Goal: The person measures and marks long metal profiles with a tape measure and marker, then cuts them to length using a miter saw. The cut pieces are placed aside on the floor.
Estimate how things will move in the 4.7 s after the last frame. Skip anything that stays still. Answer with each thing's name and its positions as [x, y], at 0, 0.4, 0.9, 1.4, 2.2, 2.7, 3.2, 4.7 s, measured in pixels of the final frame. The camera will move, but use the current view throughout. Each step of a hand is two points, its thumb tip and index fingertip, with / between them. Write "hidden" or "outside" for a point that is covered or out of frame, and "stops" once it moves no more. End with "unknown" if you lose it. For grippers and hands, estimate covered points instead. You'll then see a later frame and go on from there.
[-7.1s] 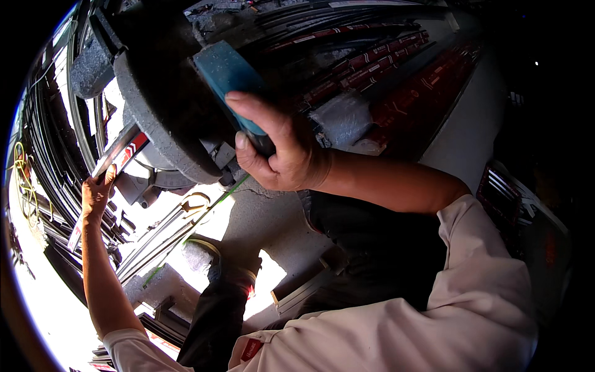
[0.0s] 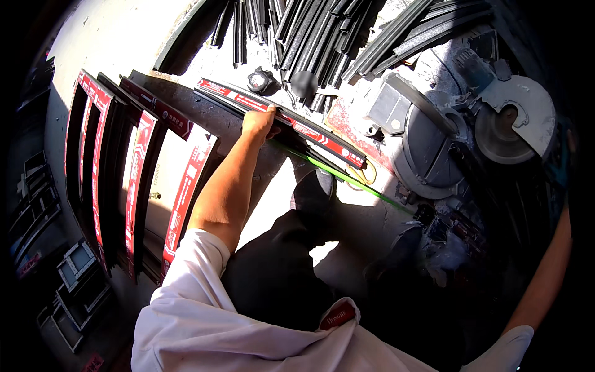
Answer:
long black profile with red label: [483, 191] [483, 191] [483, 191] [478, 191] [466, 201] [445, 201] [443, 196] [436, 190]
left hand: [274, 106]/[273, 119] [276, 107]/[271, 125] [315, 104]/[306, 121] [338, 128]/[328, 140] [380, 149]/[376, 161] [394, 165]/[390, 173] [392, 165]/[388, 170] [382, 156]/[381, 164]

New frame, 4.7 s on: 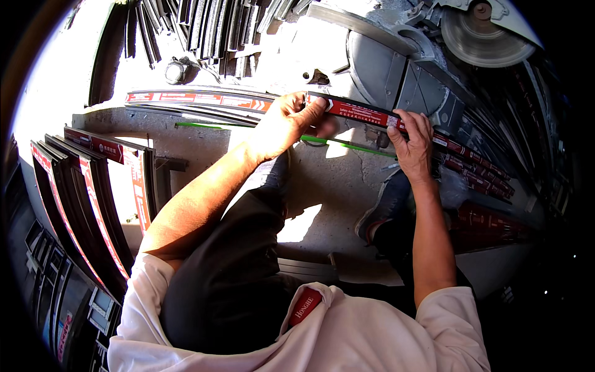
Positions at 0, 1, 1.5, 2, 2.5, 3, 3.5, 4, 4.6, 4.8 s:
long black profile with red label: [409, 126] [407, 126] [413, 124] [412, 121] [412, 121] [412, 121] [417, 121] [425, 116] [438, 121] [432, 120]
left hand: [324, 102]/[330, 112] [322, 99]/[330, 113] [321, 92]/[332, 108] [326, 88]/[338, 104] [332, 85]/[340, 102] [335, 89]/[342, 102] [324, 79]/[332, 100] [298, 61]/[300, 77] [256, 55]/[258, 70] [252, 56]/[254, 72]
right hand: [389, 127]/[397, 110] [388, 127]/[397, 110] [384, 126]/[398, 105] [399, 127]/[403, 103] [402, 125]/[404, 103] [403, 124]/[405, 102] [396, 124]/[401, 99] [396, 120]/[417, 100] [466, 127]/[457, 135] [460, 126]/[457, 133]

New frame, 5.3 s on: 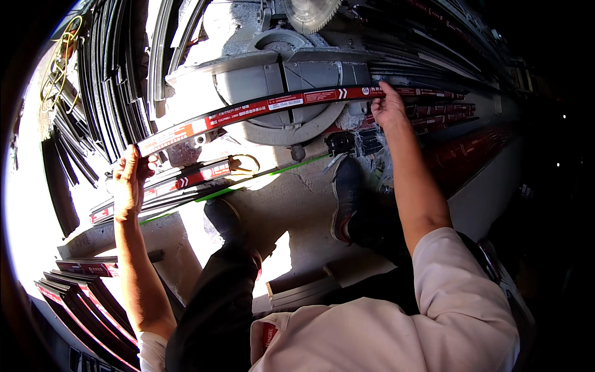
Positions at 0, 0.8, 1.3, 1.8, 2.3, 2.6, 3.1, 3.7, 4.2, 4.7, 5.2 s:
long black profile with red label: [302, 99] [249, 108] [231, 111] [180, 132] [167, 141] [168, 141] [177, 134] [252, 109] [269, 106] [280, 108] [280, 105]
left hand: [129, 150]/[143, 153] [93, 165]/[98, 164] [90, 167]/[93, 167] [90, 164]/[93, 164] [97, 160]/[93, 166] [98, 159]/[92, 167] [96, 161]/[91, 166] [134, 145]/[117, 129] [176, 127]/[171, 120] [170, 130]/[165, 123] [167, 134]/[163, 119]
right hand: [378, 79]/[379, 86] [342, 86]/[342, 103] [323, 103]/[324, 84] [329, 99]/[327, 81] [330, 98]/[327, 82] [331, 98]/[327, 82] [330, 100]/[327, 85] [322, 102]/[321, 88] [320, 102]/[321, 89] [313, 105]/[312, 88] [346, 146]/[342, 127]

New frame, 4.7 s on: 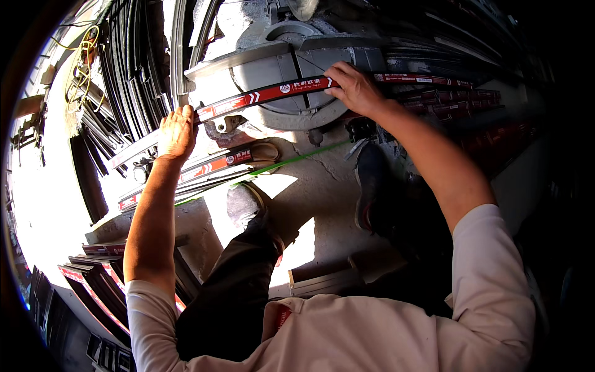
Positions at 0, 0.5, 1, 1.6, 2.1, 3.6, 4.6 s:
long black profile with red label: [284, 89] [286, 86] [252, 98] [260, 92] stops
green tape measure: [260, 170] [260, 170] [264, 169] [272, 163] [276, 166] [233, 103] [238, 106]
left hand: [193, 122]/[188, 115] [191, 125]/[186, 112] [212, 145]/[201, 115] [244, 179]/[239, 167] [248, 181]/[239, 169] [204, 122]/[196, 109] [197, 127]/[191, 111]
right hand: [328, 91]/[326, 75] [365, 131]/[360, 113] [369, 141]/[356, 124] [375, 143]/[363, 123] [376, 145]/[369, 131] [354, 84]/[347, 68] [350, 91]/[333, 75]

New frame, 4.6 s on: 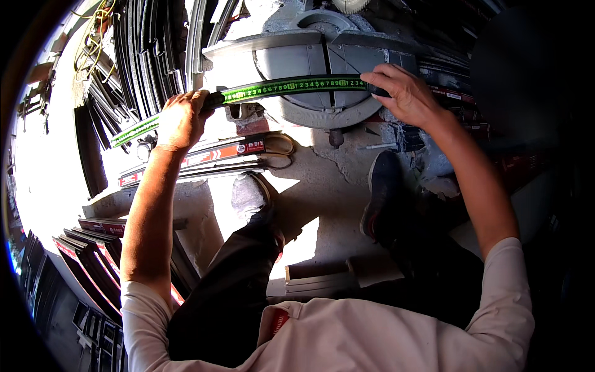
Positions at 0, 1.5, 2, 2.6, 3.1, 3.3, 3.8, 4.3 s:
long black profile with red label: [293, 80] [304, 79] [306, 78] [315, 78] stops
left hand: [209, 110]/[205, 92] [207, 111]/[203, 94] [206, 111]/[202, 93] [270, 113]/[276, 79] [339, 122]/[330, 80] stops
right hand: [379, 95]/[364, 76] [372, 94]/[357, 86] [373, 95]/[356, 85] [373, 94]/[356, 87] [373, 92]/[355, 86] [373, 92]/[355, 86] [374, 97]/[353, 71] [375, 143]/[376, 151]

